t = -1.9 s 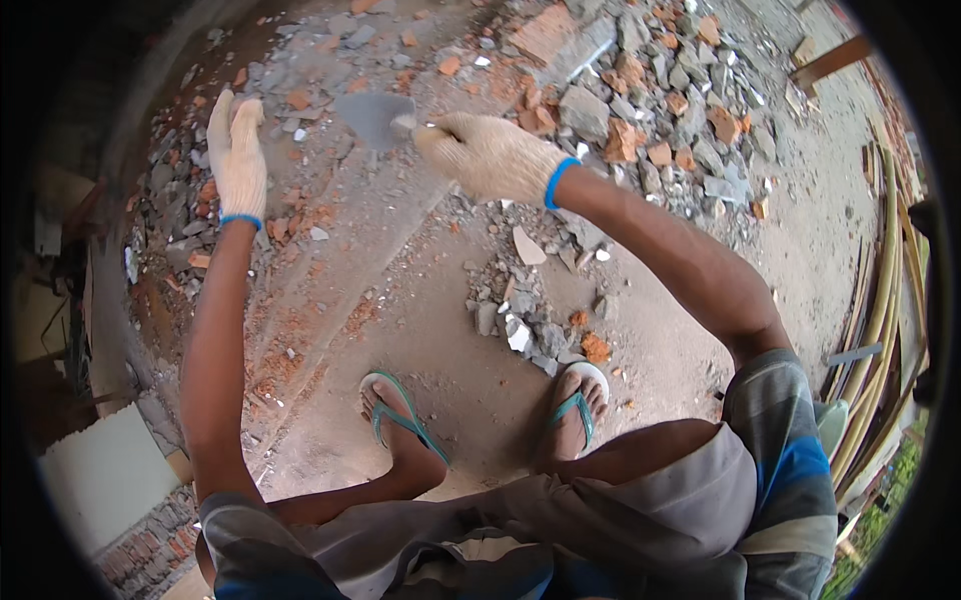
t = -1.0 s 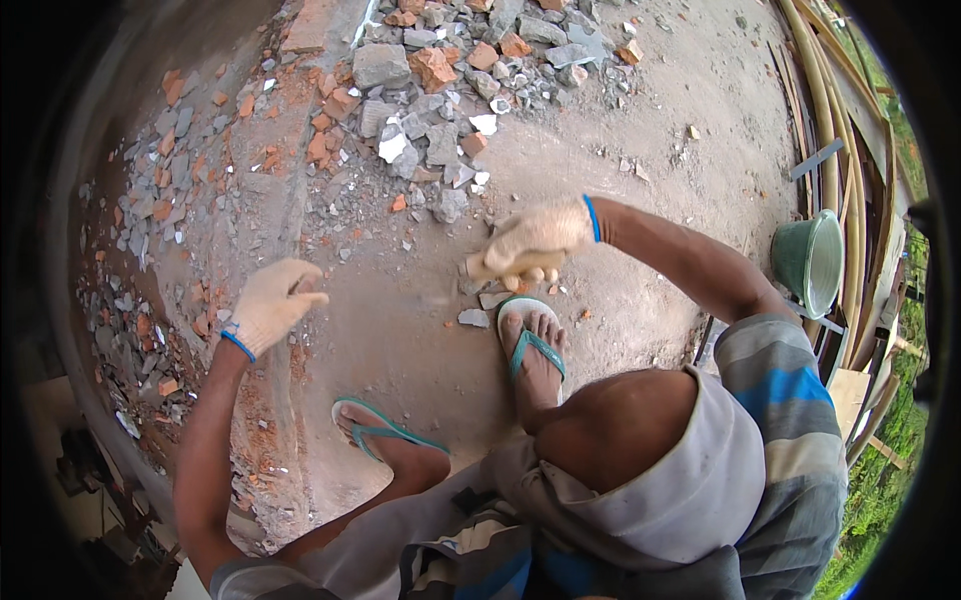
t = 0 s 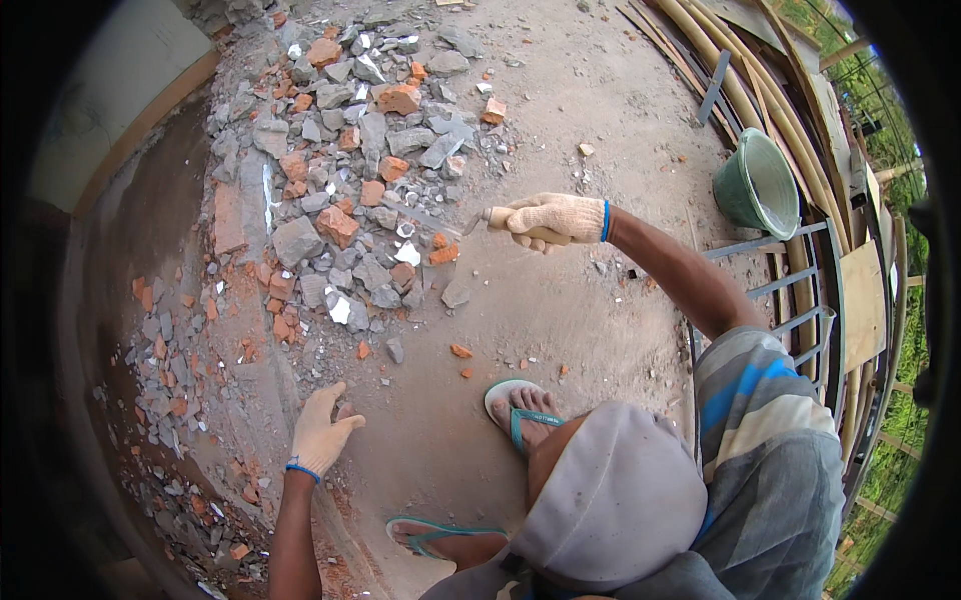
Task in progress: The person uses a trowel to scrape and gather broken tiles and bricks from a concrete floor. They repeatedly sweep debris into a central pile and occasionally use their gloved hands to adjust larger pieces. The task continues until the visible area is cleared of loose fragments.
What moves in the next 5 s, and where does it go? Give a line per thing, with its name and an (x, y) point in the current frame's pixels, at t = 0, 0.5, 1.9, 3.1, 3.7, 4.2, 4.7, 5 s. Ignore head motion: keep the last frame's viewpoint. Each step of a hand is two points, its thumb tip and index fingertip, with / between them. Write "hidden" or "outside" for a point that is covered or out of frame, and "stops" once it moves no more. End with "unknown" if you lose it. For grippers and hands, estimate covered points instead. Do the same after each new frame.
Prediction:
steel trowel with wooden handle: (478, 220) (484, 113) (444, 213) (563, 172) (393, 187) (381, 217) (401, 287) (306, 287)
large gray concrete chunk: (297, 242) (297, 242) (297, 242) (297, 242) (300, 242) (303, 242) (329, 268) hidden
rough orange brick chunk: (336, 225) (336, 225) (336, 225) (336, 225) (336, 225) (341, 236) (373, 285) (275, 294)
left hand: (360, 423)/(339, 389) (323, 325)/(283, 285) (443, 201)/(399, 179) (328, 261)/(274, 241) (336, 228)/(290, 199) (333, 250)/(280, 232) (350, 251)/(319, 254) (234, 265)/(244, 290)
right hand: (507, 222)/(494, 226) (503, 136)/(512, 131) (452, 245)/(458, 221) (572, 200)/(578, 183) (400, 199)/(399, 183) (396, 230)/(388, 211) (410, 301)/(413, 281) (314, 310)/(327, 284)

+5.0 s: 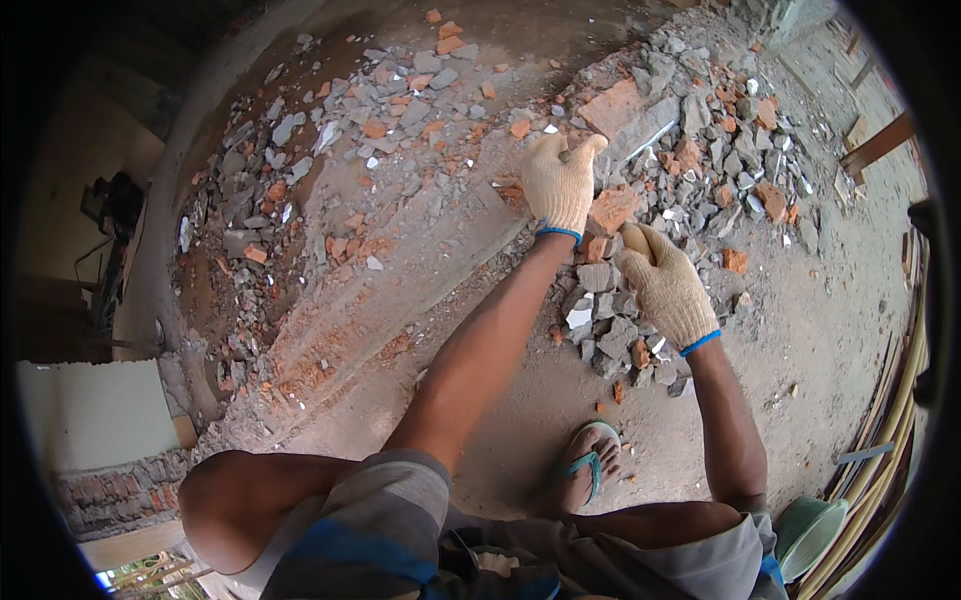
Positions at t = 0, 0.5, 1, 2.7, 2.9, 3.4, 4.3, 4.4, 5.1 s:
steel trowel with wooden handle: (626, 234) (552, 96) (740, 421) (439, 31) (609, 139) (711, 356) (630, 293) (632, 296) (672, 236)
left hand: (595, 142)/(569, 159) (404, 170)/(394, 124) (569, 298)/(542, 248) (299, 26)/(266, 56) (440, 155)/(415, 106) (555, 278)/(511, 238) (572, 264)/(541, 225) (567, 265)/(539, 228) (571, 256)/(536, 218)
right hand: (620, 257)/(630, 249) (577, 153)/(592, 130) (713, 459)/(728, 456) (435, 50)/(449, 44) (625, 206)/(638, 180) (700, 400)/(714, 389) (645, 325)/(641, 283) (647, 331)/(642, 288) (688, 296)/(688, 260)

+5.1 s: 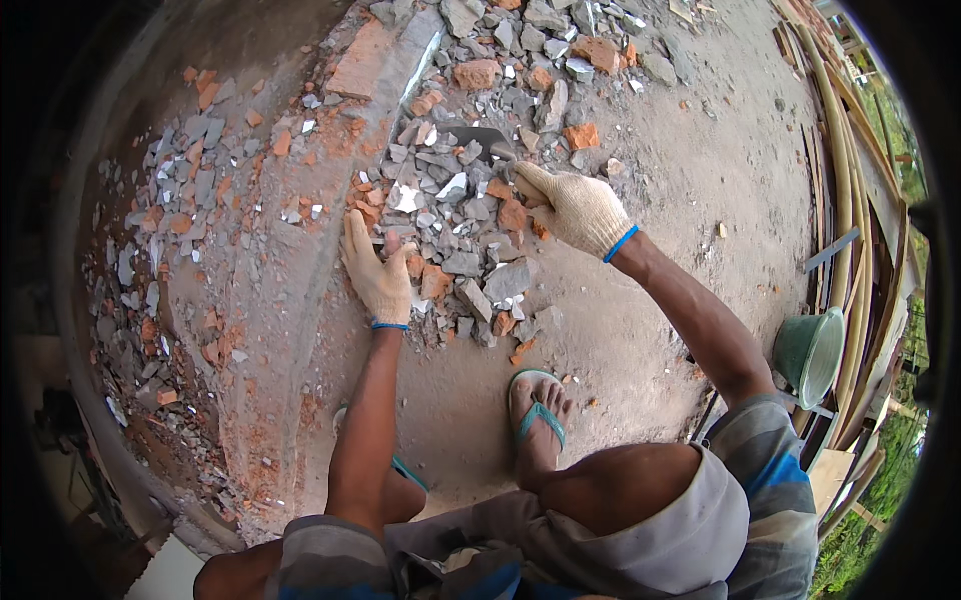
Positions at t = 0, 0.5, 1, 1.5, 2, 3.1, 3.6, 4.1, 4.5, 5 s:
steel trowel with wooden handle: (494, 150) (485, 175) (476, 258) (383, 208) (226, 146) (493, 290) (488, 297) (388, 272) (147, 168) (611, 262)
left hand: (401, 232)/(351, 215) (421, 230)/(360, 200) (424, 242)/(385, 211) (320, 195)/(314, 185) (163, 251)/(145, 230) (444, 292)/(389, 260) (437, 296)/(393, 260) (348, 242)/(323, 224) (98, 219)/(86, 233) (409, 283)/(352, 251)
right hand: (546, 201)/(526, 164) (521, 216)/(506, 179) (482, 285)/(484, 247) (392, 237)/(402, 199) (278, 161)/(286, 127) (501, 315)/(504, 279) (498, 321)/(495, 284) (390, 302)/(399, 264) (162, 193)/(183, 172) (626, 314)/(634, 289)

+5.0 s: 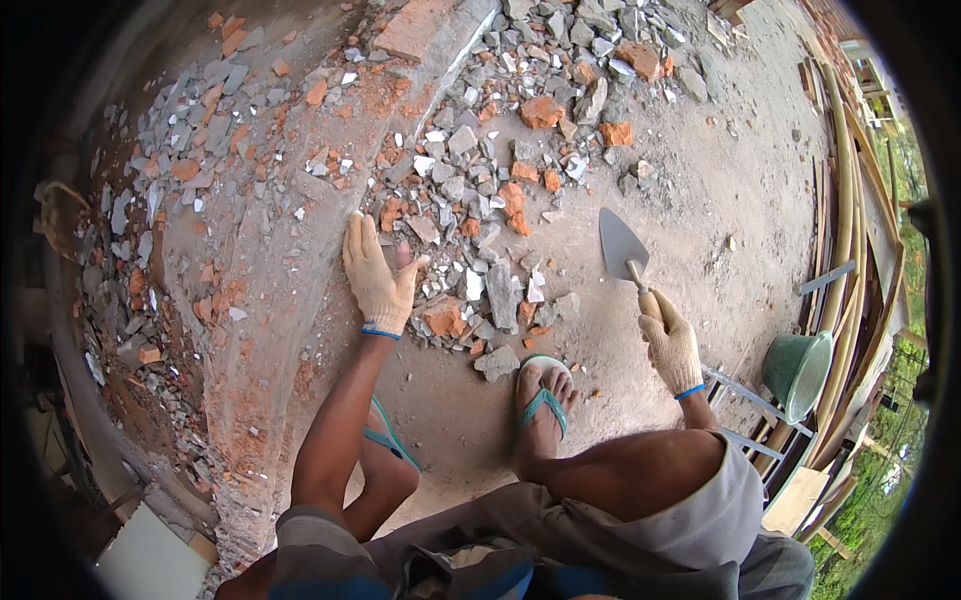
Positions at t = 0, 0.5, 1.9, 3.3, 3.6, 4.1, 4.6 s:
steel trowel with wooden handle: (628, 258) (503, 133) (169, 153) (481, 313) (412, 245) (310, 199) (497, 378)
left hand: (425, 255)/(372, 215) (425, 231)/(360, 200) (136, 147)/(148, 151) (431, 280)/(418, 245) (328, 213)/(338, 191) (185, 171)/(149, 152) (386, 253)/(393, 206)
right hand: (638, 310)/(645, 288) (530, 183)/(530, 149) (195, 157)/(237, 154) (489, 339)/(495, 298) (416, 282)/(423, 229) (383, 250)/(375, 217) (538, 353)/(534, 369)

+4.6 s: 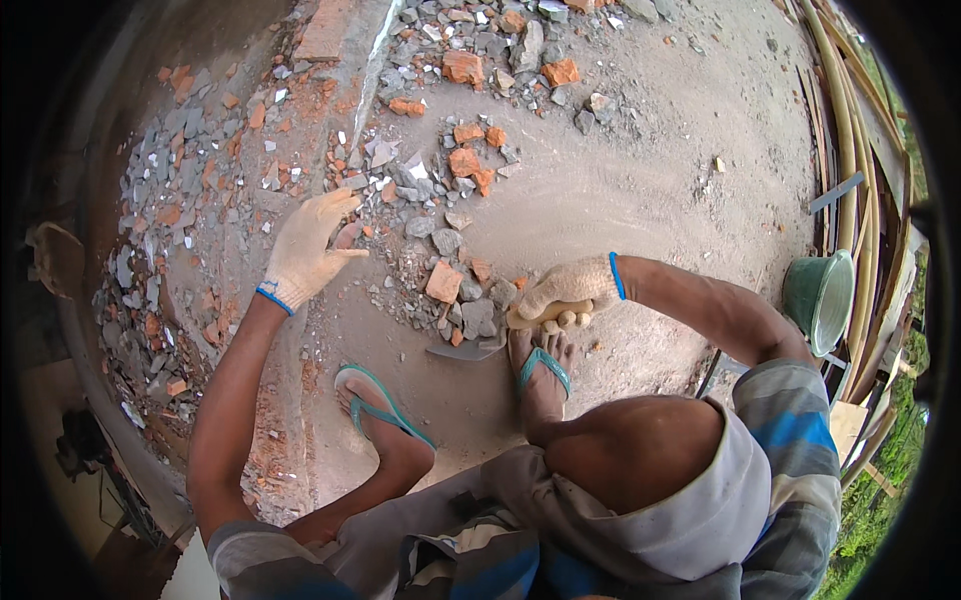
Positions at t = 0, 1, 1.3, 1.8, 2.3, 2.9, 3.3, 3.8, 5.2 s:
steel trowel with wooden handle: (483, 345) (401, 145) (429, 355) (522, 253) (572, 171) (596, 146) (612, 33) (694, 97) (580, 53)
large red brick piece: outside outside outside outside outside outside outside outside (540, 25)
left hand: (354, 244)/(350, 199) (212, 300)/(200, 246) (205, 273)/(195, 222) (202, 248)/(193, 198) (215, 228)/(204, 180) (300, 152)/(289, 118) (372, 85)/(362, 56) (268, 174)/(259, 121) (572, 54)/(511, 2)
right hand: (519, 313)/(522, 330) (452, 141)/(439, 157) (468, 316)/(463, 326) (546, 250)/(537, 250) (617, 178)/(601, 183) (598, 182)/(606, 181) (628, 84)/(631, 65) (671, 120)/(680, 125) (588, 104)/(591, 73)

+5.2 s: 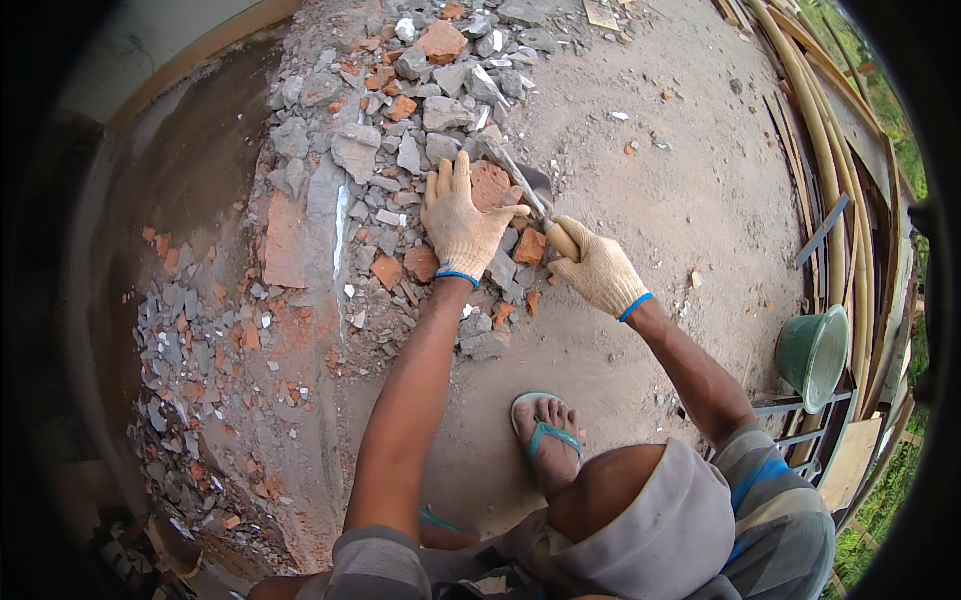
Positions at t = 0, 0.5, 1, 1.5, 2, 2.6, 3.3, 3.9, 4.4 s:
steel trowel with wooden handle: (538, 206) (530, 249) (119, 261) (664, 230) (563, 239) (580, 334) (154, 278) (602, 288) (522, 368)
large red brick piece: (491, 186) (475, 233) hidden hidden hidden hidden hidden hidden hidden
left hand: (529, 210)/(456, 156) (507, 235)/(446, 206) (95, 292)/(53, 347) (458, 299)/(408, 228) (547, 256)/(498, 187) (534, 259)/(502, 227) (114, 344)/(87, 348) (522, 355)/(457, 292) (512, 345)/(466, 307)
right hand: (553, 267)/(552, 225) (550, 335)/(552, 282) (205, 307)/(171, 251) (647, 281)/(660, 262) (582, 280)/(580, 251) (555, 323)/(551, 293) (222, 318)/(211, 257) (612, 355)/(619, 325) (535, 404)/(532, 374)

